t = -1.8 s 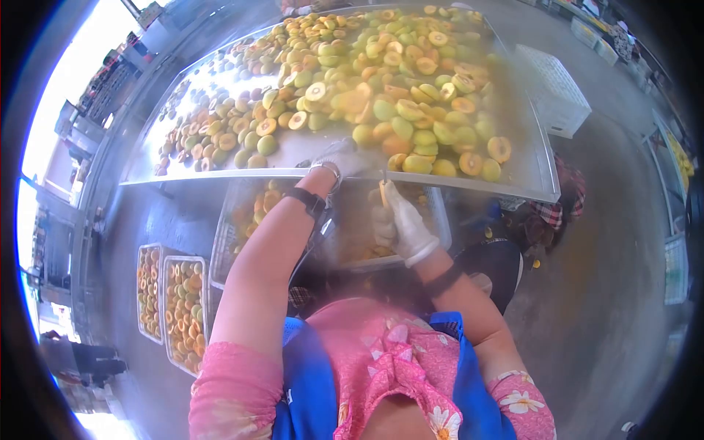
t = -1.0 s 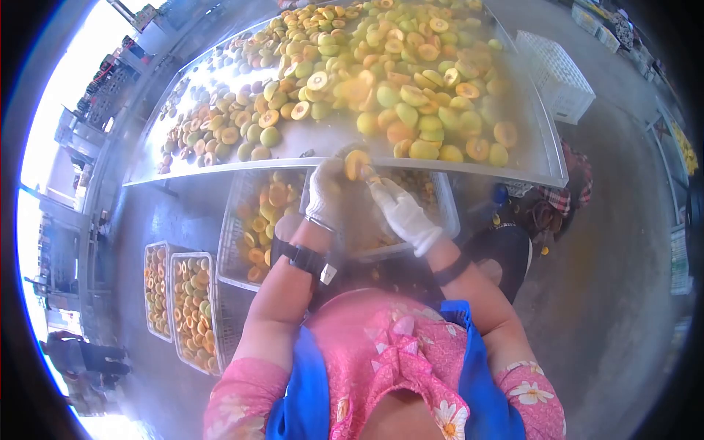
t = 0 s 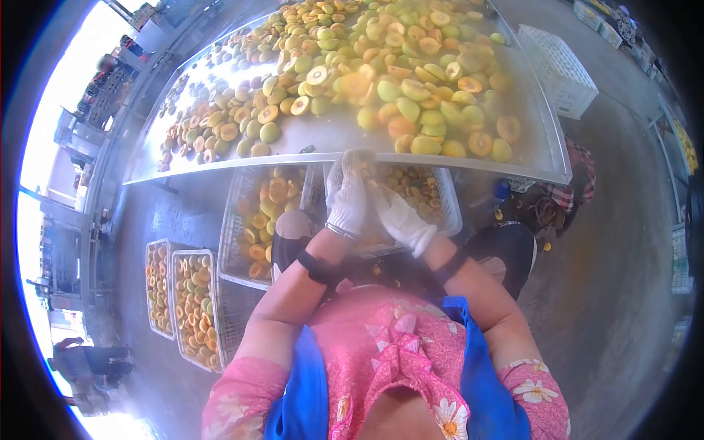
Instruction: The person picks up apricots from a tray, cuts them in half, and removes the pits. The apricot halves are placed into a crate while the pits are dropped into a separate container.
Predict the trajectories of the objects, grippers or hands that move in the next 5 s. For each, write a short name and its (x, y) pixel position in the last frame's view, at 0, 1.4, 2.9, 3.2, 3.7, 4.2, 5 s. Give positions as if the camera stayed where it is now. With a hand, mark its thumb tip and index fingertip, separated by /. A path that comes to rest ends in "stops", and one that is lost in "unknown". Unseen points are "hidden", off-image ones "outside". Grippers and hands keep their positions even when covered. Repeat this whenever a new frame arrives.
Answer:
small pitting knife with wooden handle: (368, 180) (376, 187) (370, 171) (370, 171) (360, 186) (360, 193) (349, 210)
yellow-green apricot half: (368, 118) (368, 118) (354, 163) (354, 164) (351, 171) (353, 175) (357, 195)
left hand: (349, 151)/(367, 158) (273, 157)/(272, 153) (343, 158)/(358, 145) (337, 160)/(356, 144) (325, 152)/(348, 154) (330, 154)/(351, 159) (349, 162)/(369, 183)
right hand: (368, 188)/(364, 192) (382, 181)/(366, 202) (366, 174)/(364, 183) (365, 177)/(366, 174) (355, 190)/(359, 183) (356, 195)/(353, 200) (355, 211)/(352, 233)

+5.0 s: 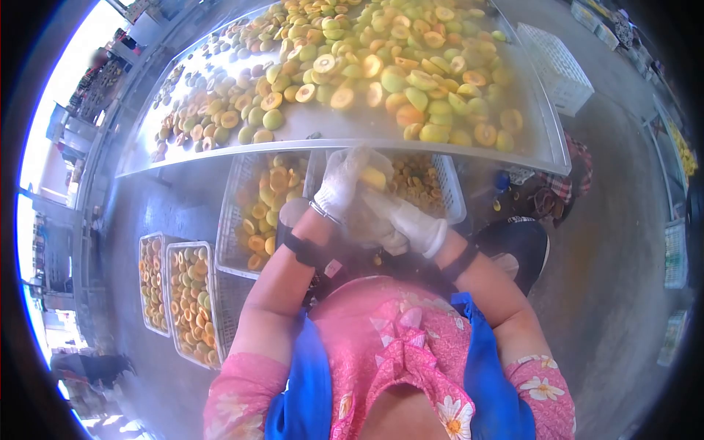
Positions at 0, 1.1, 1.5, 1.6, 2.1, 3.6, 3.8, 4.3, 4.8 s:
small pitting knife with wooden handle: (364, 194) (371, 175) (369, 162) (368, 161) (368, 163) (339, 197) (342, 195) (333, 204) (340, 218)
pale orange apricot half: (342, 98) (342, 98) (348, 89) (353, 89) (323, 131) (312, 188) (316, 190) (308, 193) (327, 209)
left hand: (366, 145)/(383, 167) (266, 151)/(264, 146) (353, 98)/(336, 91) (362, 98)/(347, 88) (312, 123)/(330, 118) (305, 169)/(327, 169) (308, 170)/(330, 170) (297, 172)/(321, 172) (329, 175)/(348, 188)
right hand: (371, 194)/(366, 217) (377, 167)/(366, 182) (372, 161)/(359, 176) (373, 159)/(360, 174) (367, 169)/(365, 179) (330, 204)/(338, 198) (333, 203)/(339, 197) (327, 207)/(332, 219) (342, 222)/(336, 232)

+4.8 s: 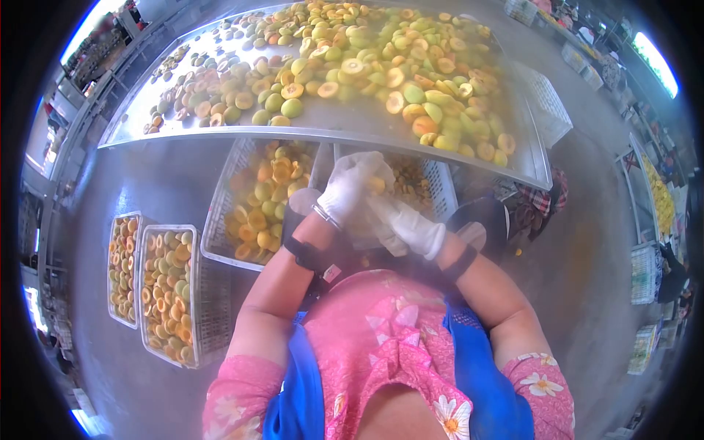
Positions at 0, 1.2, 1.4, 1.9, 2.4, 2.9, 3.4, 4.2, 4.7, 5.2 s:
small pitting knife with wooden handle: (370, 201) (412, 167) (425, 158) (436, 150) (429, 152) (427, 159) (418, 169) (417, 168) (418, 174) (419, 177)
orange apricot half: (395, 102) (395, 102) (395, 102) (402, 109) (405, 131) (414, 145) (403, 158) (406, 156) (401, 160) (407, 162)
left hand: (376, 156)/(387, 172) (326, 123)/(319, 122) (399, 117)/(387, 100) (415, 106)/(406, 101) (395, 117)/(407, 116) (413, 134)/(417, 133) (402, 132)/(408, 141) (404, 128)/(412, 143) (395, 133)/(405, 147) (408, 133)/(417, 146)
right hand: (373, 204)/(361, 216) (420, 159)/(406, 179) (432, 151)/(417, 170) (440, 147)/(427, 160) (429, 156)/(423, 155) (427, 164)/(430, 165) (417, 173)/(423, 173) (417, 167)/(405, 174) stops

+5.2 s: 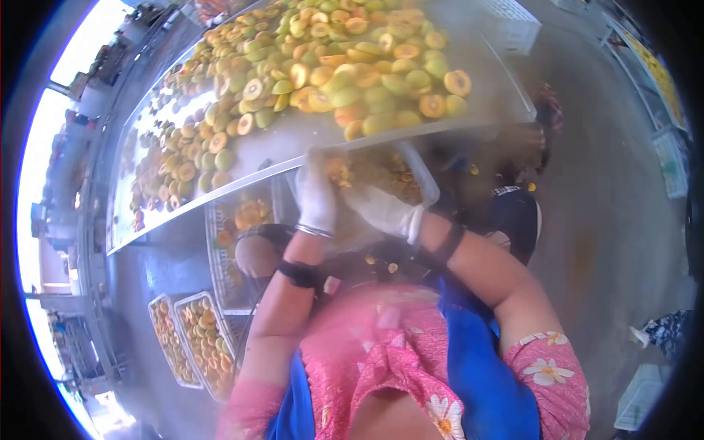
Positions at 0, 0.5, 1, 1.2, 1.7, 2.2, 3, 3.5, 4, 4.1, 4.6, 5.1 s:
small pitting knife with wooden handle: (349, 189) (338, 191) (321, 206) (310, 201) (338, 181) (346, 159) (338, 154) (333, 165) (330, 185) (335, 185) (323, 209) (303, 223)
orange apricot half: (338, 170) (335, 173) (323, 185) (306, 175) hidden hidden hidden hidden hidden hidden hidden hidden
yellow apricot half: hidden hidden hidden hidden hidden hidden (319, 138) (317, 157) (321, 171) (326, 168) (326, 186) (275, 198)
left hand: (311, 150)/(333, 154) (313, 153)/(337, 158) (296, 155)/(323, 163) (276, 153)/(302, 156) (202, 178)/(201, 171) (329, 101)/(309, 94) (301, 137)/(308, 127) (296, 149)/(313, 136) (290, 150)/(324, 148) (292, 151)/(323, 152) (309, 158)/(332, 173) (243, 185)/(265, 178)
right hand: (336, 191)/(332, 193) (341, 187)/(340, 210) (329, 201)/(330, 226) (323, 192)/(319, 219) (340, 169)/(332, 190) (348, 149)/(339, 173) (332, 161)/(336, 153) (329, 172)/(333, 162) (332, 186)/(329, 198) (332, 187)/(331, 200) (325, 201)/(328, 223) (315, 212)/(311, 240)

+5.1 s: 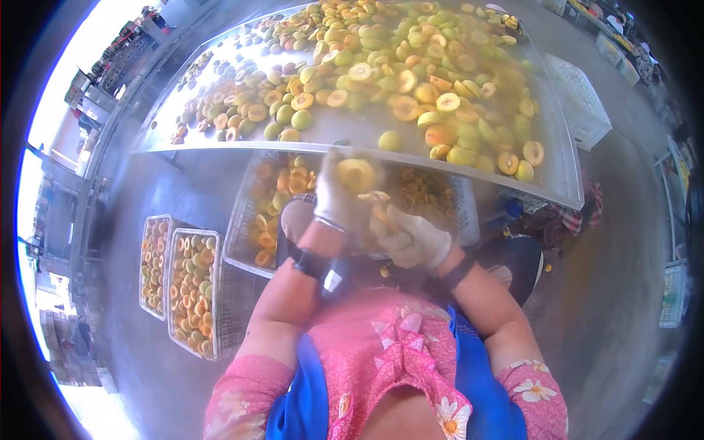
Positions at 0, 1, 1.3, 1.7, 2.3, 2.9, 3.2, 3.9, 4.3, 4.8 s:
small pitting knife with wooden handle: (377, 208) (412, 174) (427, 176) (406, 200) (397, 178) (389, 181) (385, 181) (383, 182) (380, 184) (385, 196)
orange apricot half: hidden hidden (400, 142) (393, 176) (384, 166) (375, 169) (373, 170) (374, 170) (373, 172) (381, 179)
left hand: (331, 148)/(355, 153) (412, 107)/(401, 101) (400, 135)/(407, 131) (393, 172)/(396, 157) (362, 152)/(381, 145) (360, 158)/(379, 151) (354, 156)/(372, 150) (354, 153)/(374, 153) (353, 153)/(373, 154) (359, 150)/(382, 160)
right hand: (392, 204)/(378, 225) (412, 181)/(404, 197) (433, 175)/(412, 193) (404, 194)/(402, 197) (391, 184)/(398, 182) (382, 186)/(388, 180) (376, 184)/(386, 177) (376, 187)/(385, 185) (372, 186)/(379, 182) (380, 196)/(378, 208)

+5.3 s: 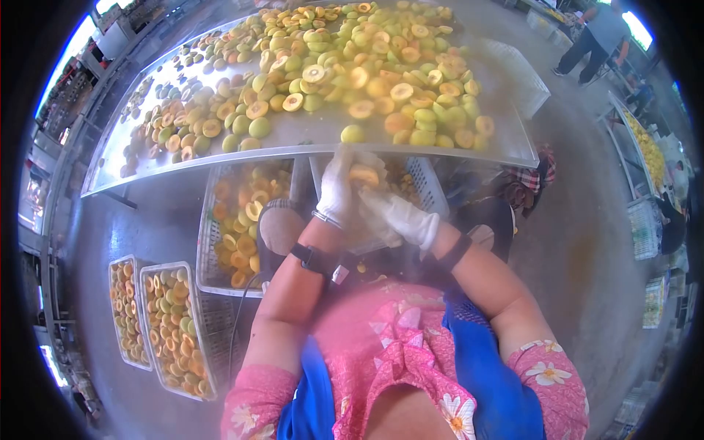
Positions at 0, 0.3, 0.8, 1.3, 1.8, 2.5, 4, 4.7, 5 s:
small pitting knife with wooden handle: (364, 192) (359, 194) (378, 180) (395, 170) (378, 167) (366, 179) (371, 190) (390, 173) (386, 163)
green-skinned apricot half: (353, 135) (353, 135) (353, 135) (351, 141) (349, 147) (353, 167) hidden hidden hidden
orange apricot half: (361, 109) (361, 109) (361, 109) (361, 109) (361, 109) (361, 109) (361, 109) (367, 112) (348, 118)
left hand: (344, 144)/(371, 161) (355, 144)/(374, 164) (253, 147)/(259, 147) (369, 138)/(345, 121) (336, 140)/(345, 133) (336, 147)/(356, 146) (241, 147)/(247, 148) (371, 119)/(354, 104) (349, 116)/(348, 107)
right hand: (366, 192)/(357, 208) (365, 191)/(360, 214) (388, 174)/(378, 196) (401, 160)/(385, 181) (376, 176)/(369, 179) (367, 182)/(360, 181) (378, 183)/(368, 204) (397, 164)/(381, 182) (390, 165)/(377, 177)

